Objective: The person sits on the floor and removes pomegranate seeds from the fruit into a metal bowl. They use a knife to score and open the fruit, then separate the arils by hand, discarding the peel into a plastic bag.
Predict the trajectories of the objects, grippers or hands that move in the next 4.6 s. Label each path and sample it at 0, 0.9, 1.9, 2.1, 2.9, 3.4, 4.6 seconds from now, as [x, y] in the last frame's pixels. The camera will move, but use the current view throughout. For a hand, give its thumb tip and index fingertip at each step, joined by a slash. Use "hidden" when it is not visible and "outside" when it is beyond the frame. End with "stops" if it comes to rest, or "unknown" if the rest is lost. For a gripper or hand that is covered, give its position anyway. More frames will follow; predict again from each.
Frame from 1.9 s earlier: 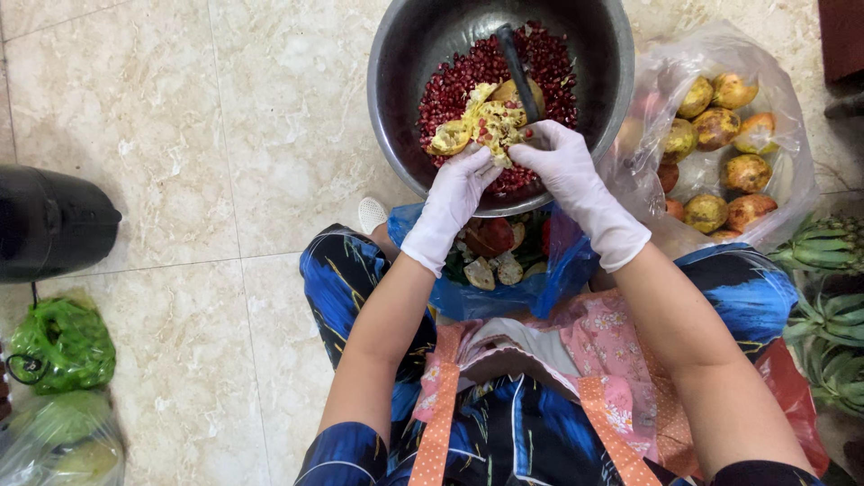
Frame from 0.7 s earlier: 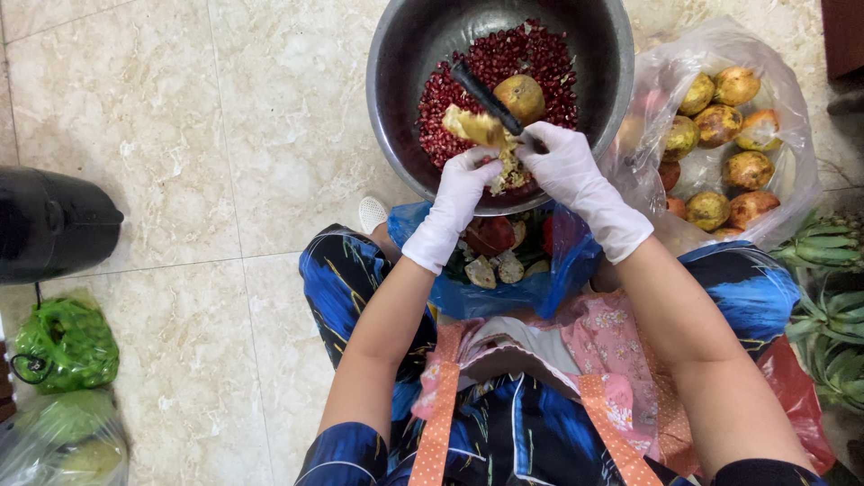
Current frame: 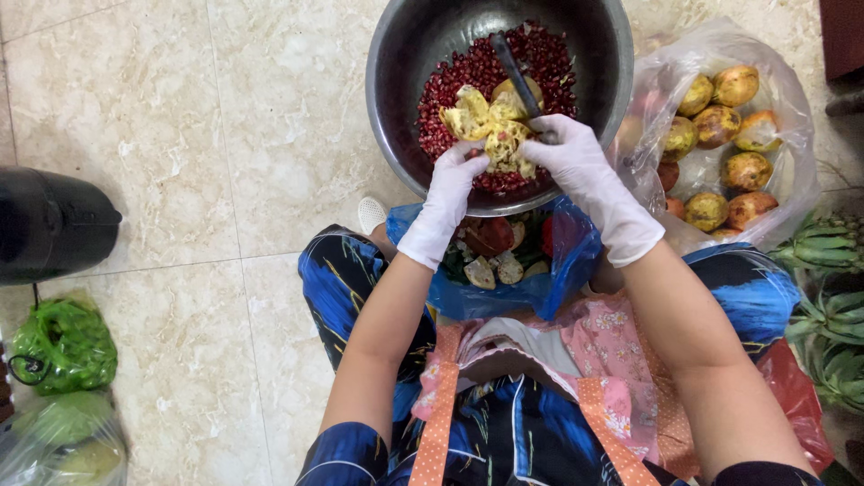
black-handled knife: [521, 88] [547, 78] [508, 100] [518, 86] [573, 182] [589, 170] [631, 128]
split yellow pomegranate rind: [489, 130] [487, 133] [486, 141] [480, 135] [465, 132] [475, 141] [494, 158]
left hand: [490, 155]/[491, 134] [499, 162]/[501, 124] [502, 167]/[500, 143] [495, 156]/[487, 131] [490, 151]/[479, 136] [496, 160]/[484, 143] [472, 143]/[494, 144]
right hand: [523, 148]/[524, 126] [530, 146]/[530, 128] [517, 156]/[511, 148] [523, 144]/[519, 133] [516, 166]/[504, 150] [524, 144]/[516, 126] [550, 130]/[537, 117]

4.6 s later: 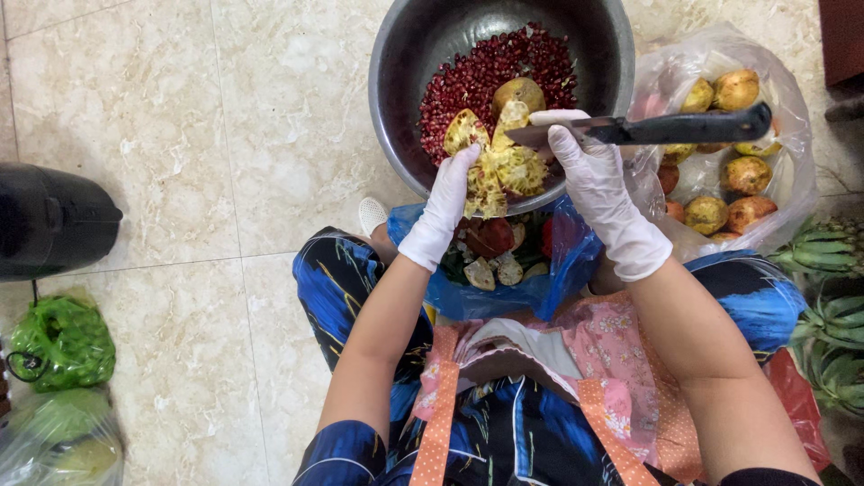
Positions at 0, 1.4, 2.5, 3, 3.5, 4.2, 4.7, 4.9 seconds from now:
black-handled knife: [632, 131] [619, 137] [603, 141] [657, 127] [590, 164] [621, 174] [558, 222] [555, 218]
split yellow pomegranate rind: [495, 159] [498, 153] [502, 161] [499, 161] [506, 247] [519, 250] stops
yellow-brown pomegranate: [518, 101] [518, 101] [518, 101] [518, 101] [518, 101] [507, 104] [491, 136] [492, 145]
left hand: [473, 144]/[495, 146] [470, 142]/[488, 138] [479, 150]/[491, 148] [457, 154]/[477, 151] [491, 259]/[492, 241] [526, 124]/[493, 74] [460, 116]/[502, 123] [473, 128]/[499, 128]
right hand: [551, 132]/[539, 119] [547, 137]/[529, 132] [536, 133]/[526, 124] [584, 108]/[577, 90] [589, 123]/[582, 93] [611, 156]/[619, 95] [526, 187]/[533, 135] [520, 183]/[526, 129]

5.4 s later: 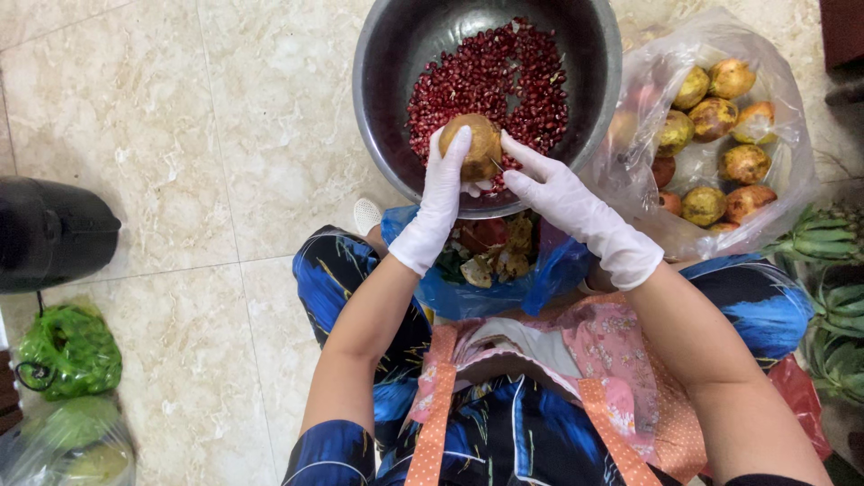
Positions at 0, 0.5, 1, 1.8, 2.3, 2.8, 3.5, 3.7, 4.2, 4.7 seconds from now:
black-handled knife: [543, 205] [527, 223] [522, 206] [540, 177] [550, 195] [546, 207] [544, 211] [545, 206] [563, 196] [562, 197]
yellow-brown pomegranate: [471, 147] [461, 171] [465, 158] [483, 153] [481, 171] [487, 164] [491, 174] [487, 169] [490, 162] [453, 149]
pomegranate crown cap: hidden hidden hidden hidden hidden hidden hidden [491, 179] [531, 115] [529, 122]
left hand: [462, 130]/[462, 123] [434, 128]/[473, 156] [482, 175]/[448, 119] [499, 157]/[464, 110] [455, 128]/[505, 154] [467, 143]/[488, 129] [481, 148]/[494, 141] [479, 143]/[491, 140] [479, 176]/[484, 121] [483, 155]/[473, 124]
right hand: [506, 176]/[502, 131] [498, 204]/[491, 156] [501, 192]/[503, 152] [522, 180]/[520, 145] [531, 187]/[515, 158] [523, 196]/[521, 136] [518, 194]/[515, 140] [511, 175]/[512, 134] [563, 115]/[555, 163] [554, 127]/[548, 173]

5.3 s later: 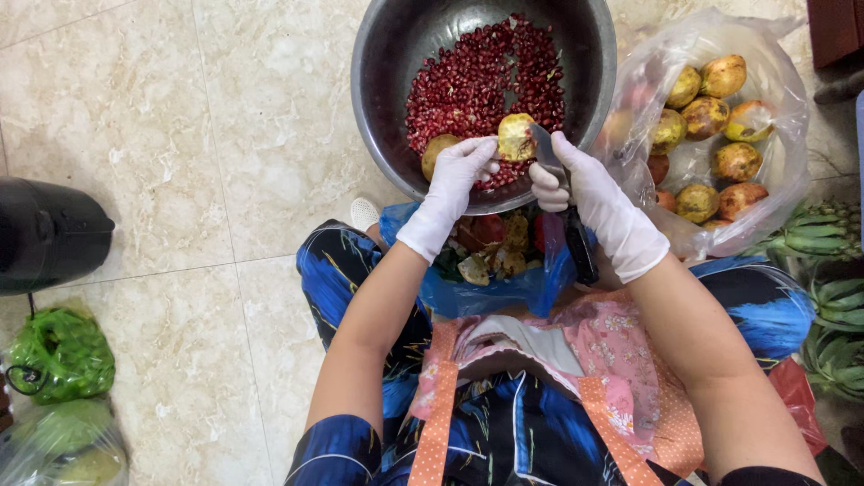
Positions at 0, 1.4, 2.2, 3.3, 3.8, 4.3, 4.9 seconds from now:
black-handled knife: [564, 203] [548, 215] [564, 201] [555, 199] [547, 225] [544, 225] [551, 209]
yellow-brown pomegranate: [443, 158] [482, 151] [474, 133] [480, 150] [475, 135] [477, 138] [477, 149]
left hand: [492, 145]/[500, 141] [487, 158]/[480, 120] [458, 122]/[470, 111] [452, 119]/[501, 137] [468, 132]/[456, 109] [485, 137]/[462, 103] [451, 118]/[491, 129]
right hand: [556, 128]/[556, 184] [512, 187]/[502, 150] [528, 176]/[523, 137] [518, 180]/[512, 130] [507, 179]/[504, 136] [504, 177]/[505, 131] [514, 189]/[509, 135]

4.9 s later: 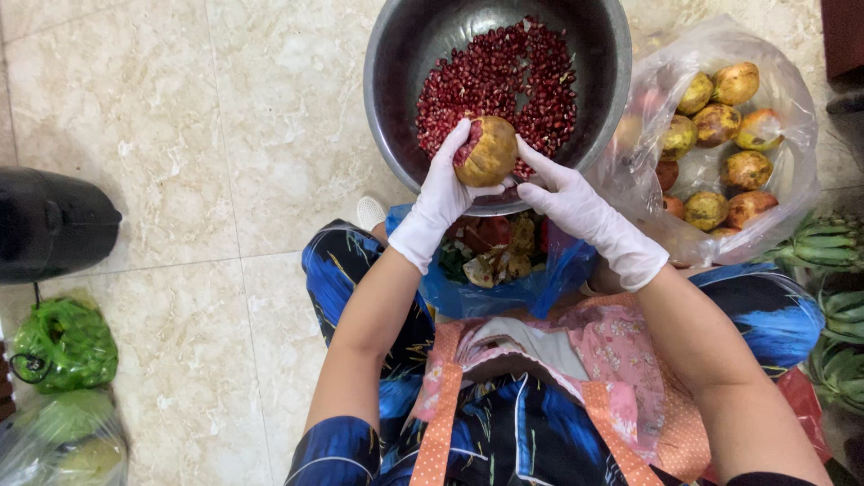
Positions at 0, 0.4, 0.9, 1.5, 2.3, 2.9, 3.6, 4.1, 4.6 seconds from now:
black-handled knife: [556, 213] [567, 219] [561, 213] [573, 208] [551, 225] [551, 212] [541, 196] [541, 180] [545, 188]
yellow-brown pomegranate: [485, 151] [487, 147] [486, 153] [480, 144] [490, 143] [481, 144] [500, 142] [491, 138] [486, 146]
left hand: [460, 120]/[499, 132] [492, 138]/[479, 107] [492, 145]/[484, 116] [452, 116]/[477, 118] [480, 130]/[477, 109] [462, 128]/[478, 127] [491, 126]/[480, 126] [483, 128]/[478, 117] [487, 121]/[482, 114]
right hand: [520, 192]/[517, 138] [531, 190]/[513, 145] [522, 191]/[511, 149] [542, 175]/[519, 147] [517, 176]/[510, 137] [511, 190]/[511, 134] [511, 131]/[508, 124] [499, 118]/[499, 130] [491, 146]/[510, 148]

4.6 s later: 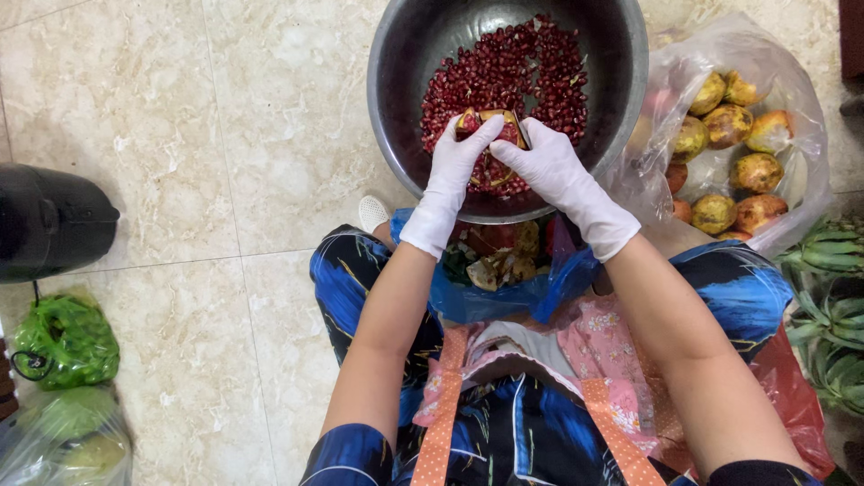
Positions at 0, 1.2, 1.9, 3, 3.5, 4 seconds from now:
black-handled knife: [551, 189] [563, 171] [562, 173] [597, 178] [607, 131] [531, 136]
yellow-brown pomegranate: [491, 146] [480, 138] [492, 148] [466, 134] [438, 139] [495, 96]
left hand: [493, 121]/[487, 112] [441, 101]/[465, 103] [493, 127]/[488, 122] [456, 125]/[416, 114] [474, 145]/[472, 139] [448, 97]/[473, 112]
right hand: [497, 146]/[515, 147] [520, 135]/[510, 116] [504, 153]/[508, 114] [598, 95]/[588, 90] [611, 126]/[603, 100] [535, 175]/[526, 149]

